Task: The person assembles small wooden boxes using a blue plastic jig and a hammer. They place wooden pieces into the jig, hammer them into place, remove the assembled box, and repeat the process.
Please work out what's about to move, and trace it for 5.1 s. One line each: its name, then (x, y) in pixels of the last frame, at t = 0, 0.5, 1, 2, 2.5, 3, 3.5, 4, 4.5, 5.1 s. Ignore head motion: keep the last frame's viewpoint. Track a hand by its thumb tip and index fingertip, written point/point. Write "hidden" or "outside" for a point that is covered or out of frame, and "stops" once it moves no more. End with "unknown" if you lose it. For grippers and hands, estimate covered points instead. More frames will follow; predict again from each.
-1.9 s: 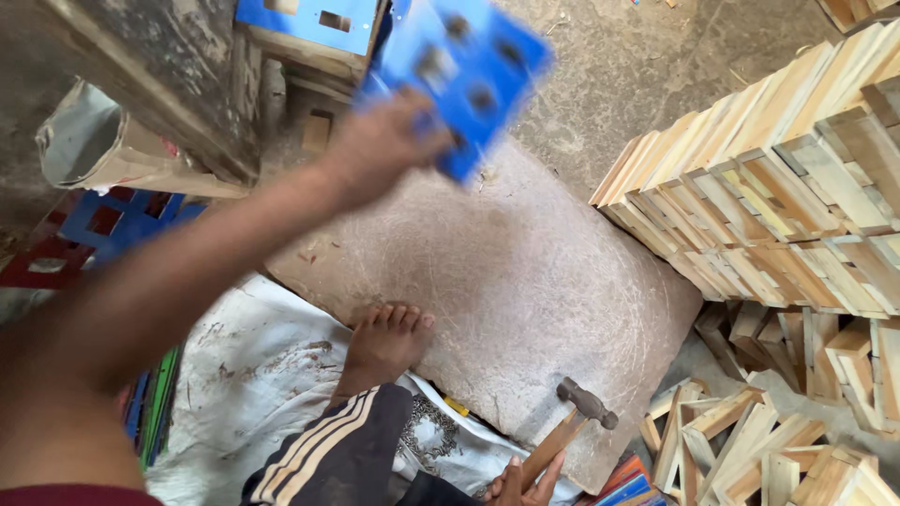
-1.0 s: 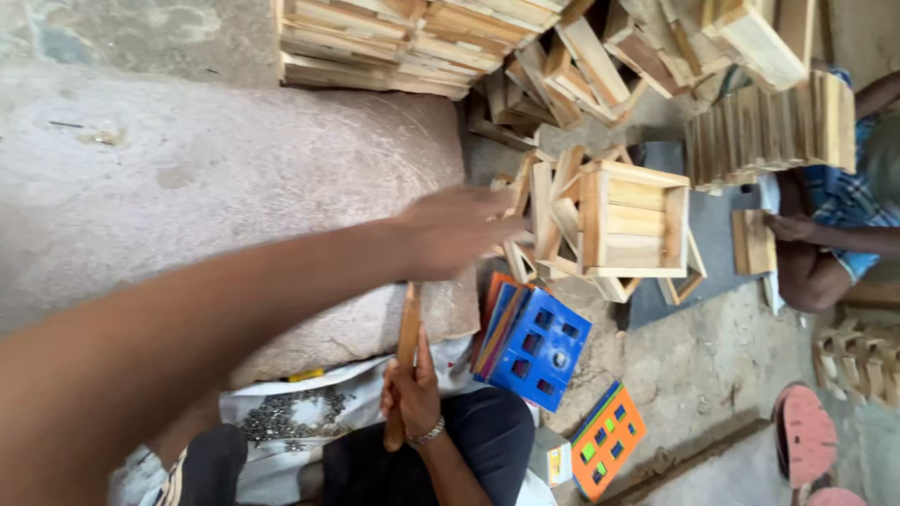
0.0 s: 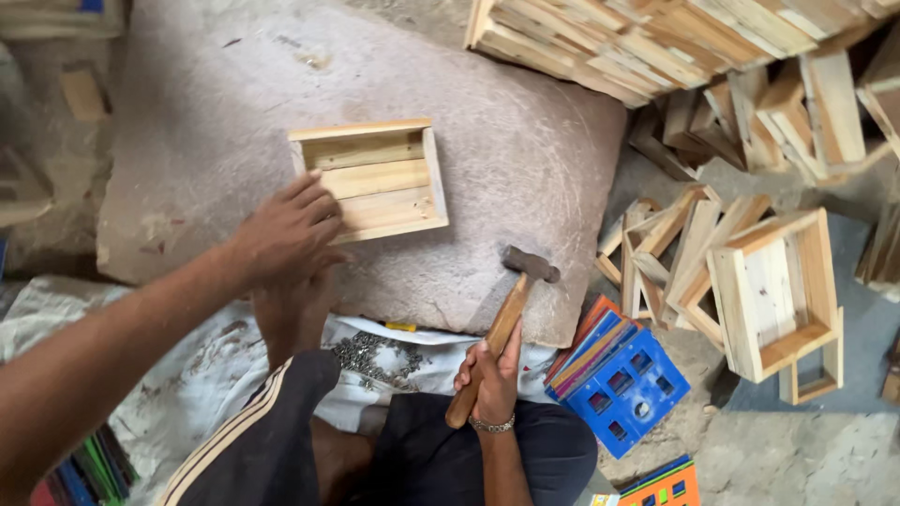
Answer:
ball-peen hammer with wooden handle: (503, 323) (485, 324) (579, 306) (441, 311) (396, 294) (474, 349) (461, 326) stops
shallow open wooden box: (370, 180) (377, 182) (391, 213) (439, 208) (435, 202) (388, 204) (361, 187) (383, 219) (368, 214) (381, 216)
blue plastic plate with cutouts: (627, 392) (627, 392) (627, 392) (627, 392) (627, 392) (627, 392) (612, 362) (605, 354) (380, 227) (378, 211)
left hand: (349, 255)/(342, 220) (371, 163)/(361, 152) (382, 217)/(383, 195) (375, 219)/(377, 203) (374, 216)/(369, 198) (352, 208)/(325, 213) (355, 258)/(370, 249) (377, 276)/(373, 257) (296, 175)/(295, 169) (324, 148)/(335, 139)
right hand: (481, 349)/(519, 318) (481, 346)/(509, 312) (522, 356)/(579, 318) (444, 383)/(491, 336) (413, 362)/(452, 313) (457, 366)/(497, 339) (577, 362)/(590, 375) (569, 367)/(576, 374) (376, 301)/(383, 276) (401, 284)/(419, 234)

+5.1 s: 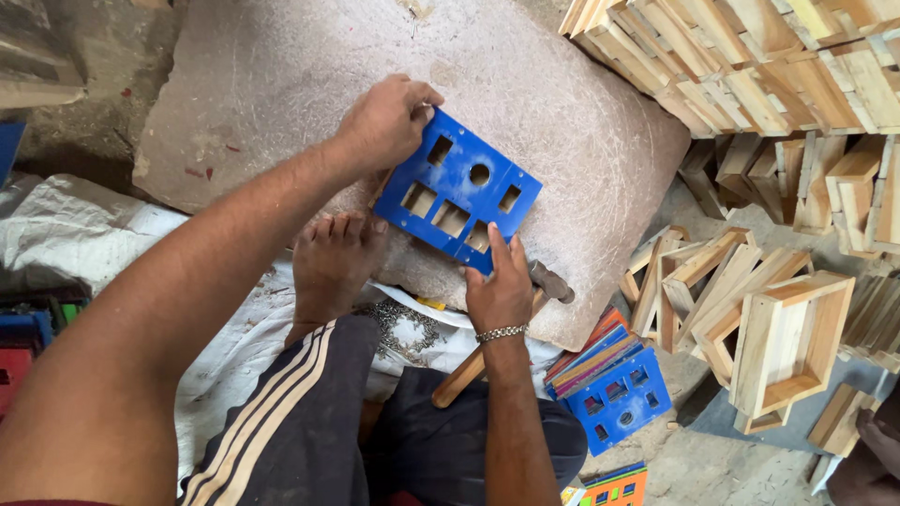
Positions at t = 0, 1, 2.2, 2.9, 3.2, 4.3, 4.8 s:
shallow open wooden box: (453, 195) (463, 177) (465, 178) (457, 174) stops
blue plastic plate with cutouts: (458, 191) (466, 173) (469, 173) (458, 167) stops
left hand: (424, 113)/(436, 106) (406, 124)/(408, 123) (406, 185)/(396, 167) (414, 353)/(413, 346) (396, 347)/(395, 339) (395, 347)/(398, 337) (406, 356)/(410, 355)
right hand: (461, 270)/(495, 225) (468, 252)/(521, 206) (473, 255)/(490, 229) (479, 347)/(534, 331) (470, 351)/(485, 339) (472, 342)/(484, 331) (468, 338)/(480, 327)

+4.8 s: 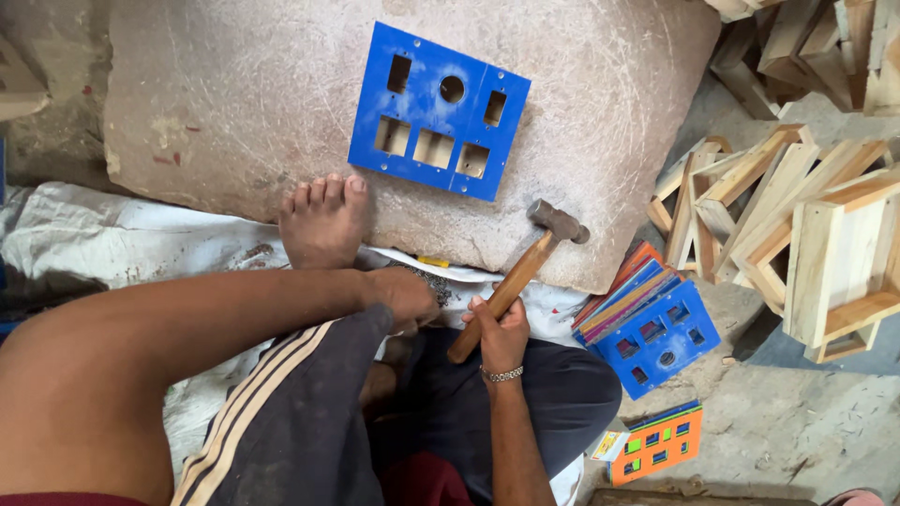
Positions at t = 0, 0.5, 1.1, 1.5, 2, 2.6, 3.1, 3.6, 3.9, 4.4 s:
ball-peen hammer with wooden handle: (517, 278) (523, 276) (527, 276) (532, 270) (526, 141) (517, 131) (535, 128) (631, 117) (542, 167) (509, 122)
left hand: (413, 324)/(417, 322) (495, 89)/(502, 86) (497, 72)/(502, 73) (501, 76)/(496, 77) (491, 76)/(501, 18) (489, 75)/(488, 19) (490, 74)/(483, 24) (468, 66)/(477, 17) (467, 63)/(474, 21) (466, 60)/(469, 21)
right hand: (476, 299)/(491, 287) (475, 299)/(490, 286) (485, 302)/(492, 285) (503, 303)/(523, 276) (508, 217)/(550, 177) (508, 208)/(547, 165) (513, 208)/(557, 167) (568, 233)/(640, 200) (504, 208)/(550, 164) (503, 207)/(538, 166)

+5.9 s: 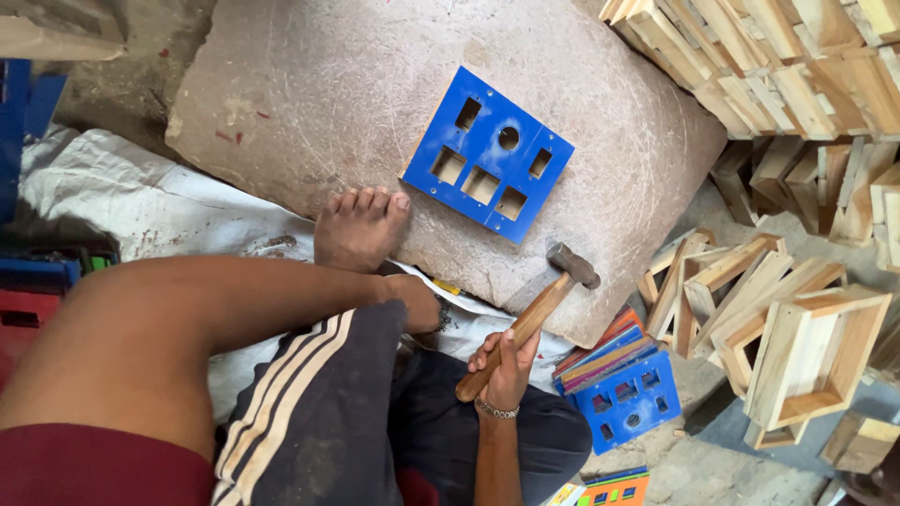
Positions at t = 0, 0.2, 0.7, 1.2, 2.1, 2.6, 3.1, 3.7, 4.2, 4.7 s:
ball-peen hammer with wooden handle: (534, 315) (536, 317) (537, 321) (549, 312) (519, 159) (536, 152) (764, 249) (564, 166) (514, 276) (520, 325)
shallow open wooden box: (487, 160) (487, 160) (487, 160) (487, 160) (487, 160) (487, 160) (487, 160) (487, 160) (481, 163) (468, 140)
blue plastic plate with cutouts: (488, 155) (488, 155) (488, 155) (488, 155) (488, 155) (488, 155) (488, 155) (488, 155) (482, 159) (470, 136)
left hand: (418, 333)/(415, 328) (462, 281)/(460, 286) (491, 87)/(497, 87) (489, 97)/(495, 97) (485, 97)/(494, 34) (485, 95)/(487, 32) (466, 84)/(473, 40) (464, 88)/(471, 54) (491, 131)/(493, 99) (465, 110)/(444, 77)
right hand: (511, 332)/(523, 314) (511, 332)/(524, 315) (518, 339)/(526, 320) (509, 340)/(557, 316) (496, 224)/(529, 180) (502, 220)/(538, 177) (614, 259)/(709, 258) (503, 224)/(543, 192) (480, 317)/(526, 287) (474, 361)/(522, 335)

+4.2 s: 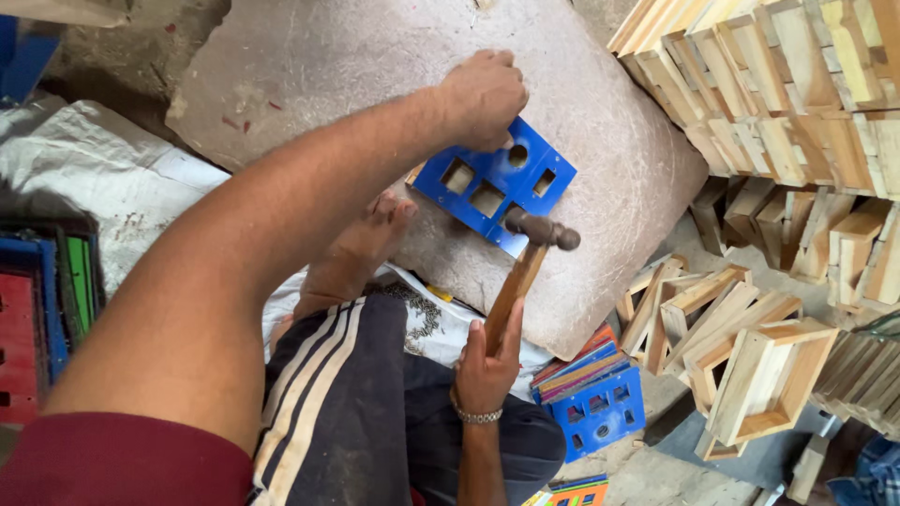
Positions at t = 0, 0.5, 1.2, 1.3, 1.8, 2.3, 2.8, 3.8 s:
ball-peen hammer with wooden handle: (515, 285) (514, 332) (575, 238) (580, 269) (516, 282) (507, 290) (505, 317) (583, 325)
shallow open wooden box: (492, 173) (482, 150) (480, 165) (483, 169) (459, 179) (457, 175) (478, 188) (498, 206)
blue plastic plate with cutouts: (495, 170) (485, 146) (481, 160) (485, 163) (462, 174) (459, 170) (477, 195) (514, 230)
left hand: (504, 142)/(508, 112) (482, 120)/(465, 85) (459, 170)/(436, 169) (484, 118)/(469, 110) (441, 132)/(422, 112) (438, 124)/(415, 107) (505, 180)/(511, 143) (517, 215)/(528, 181)
right hand: (479, 324)/(525, 297) (469, 366)/(514, 342) (531, 264)/(584, 244) (531, 288)/(585, 271) (495, 309)/(532, 284) (486, 314)/(522, 286) (482, 340)/(518, 315) (522, 366)/(579, 347)

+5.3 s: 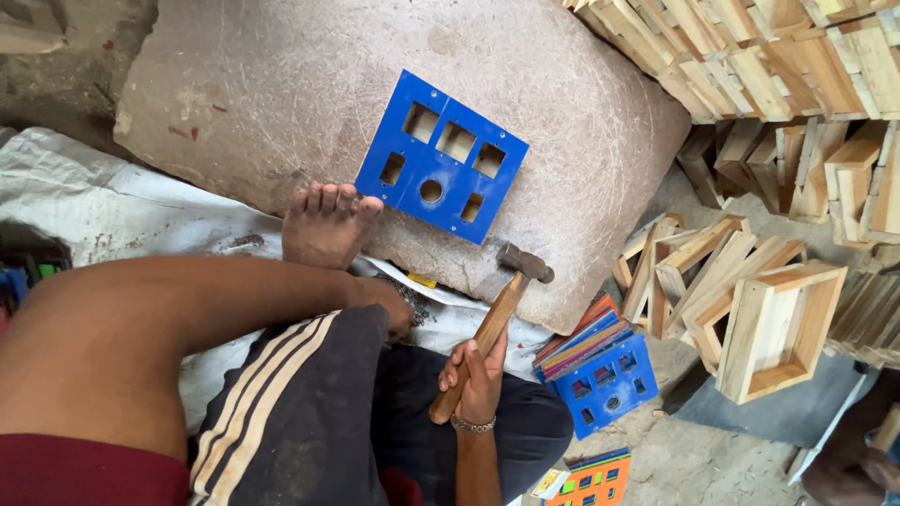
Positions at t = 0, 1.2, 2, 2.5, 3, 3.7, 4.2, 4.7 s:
ball-peen hammer with wooden handle: (495, 320) (489, 321) (488, 324) (517, 266) (519, 201) (726, 274) (614, 213) (507, 314)
left hand: (392, 337)/(386, 338) (411, 119)/(415, 115) (502, 132)/(500, 132) (500, 134)/(498, 138) (490, 136)/(495, 96) (478, 125)/(490, 91) (472, 125)/(481, 97) (488, 187)/(501, 161)
right hand: (471, 343)/(503, 313) (467, 343)/(498, 314) (471, 345)/(501, 314) (485, 302)/(532, 276) (491, 252)/(531, 219) (577, 286)/(659, 286) (521, 254)/(572, 237) (476, 332)/(522, 308)

